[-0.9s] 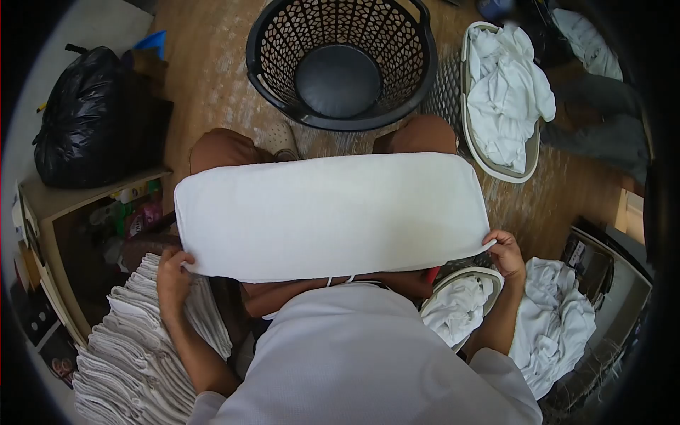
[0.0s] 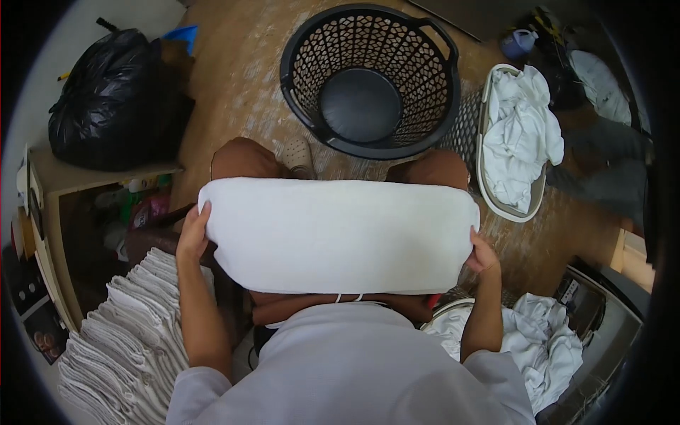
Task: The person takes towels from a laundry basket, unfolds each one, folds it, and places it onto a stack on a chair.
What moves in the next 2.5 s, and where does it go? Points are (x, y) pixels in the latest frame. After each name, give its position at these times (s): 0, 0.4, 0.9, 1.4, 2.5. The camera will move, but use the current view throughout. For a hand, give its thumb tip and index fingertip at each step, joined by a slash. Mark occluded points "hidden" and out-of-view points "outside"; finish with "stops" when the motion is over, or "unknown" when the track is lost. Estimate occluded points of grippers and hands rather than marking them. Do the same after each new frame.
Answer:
white towel: (338, 235) (363, 183) (390, 188) (387, 184) hidden
left hand: (203, 200)/(214, 200) (149, 176)/(156, 163) (386, 146)/(376, 130) (349, 143)/(384, 140) unknown
right hand: (472, 225)/(459, 221) (542, 192)/(538, 176) (408, 159)/(403, 146) (386, 193)/(403, 144) unknown

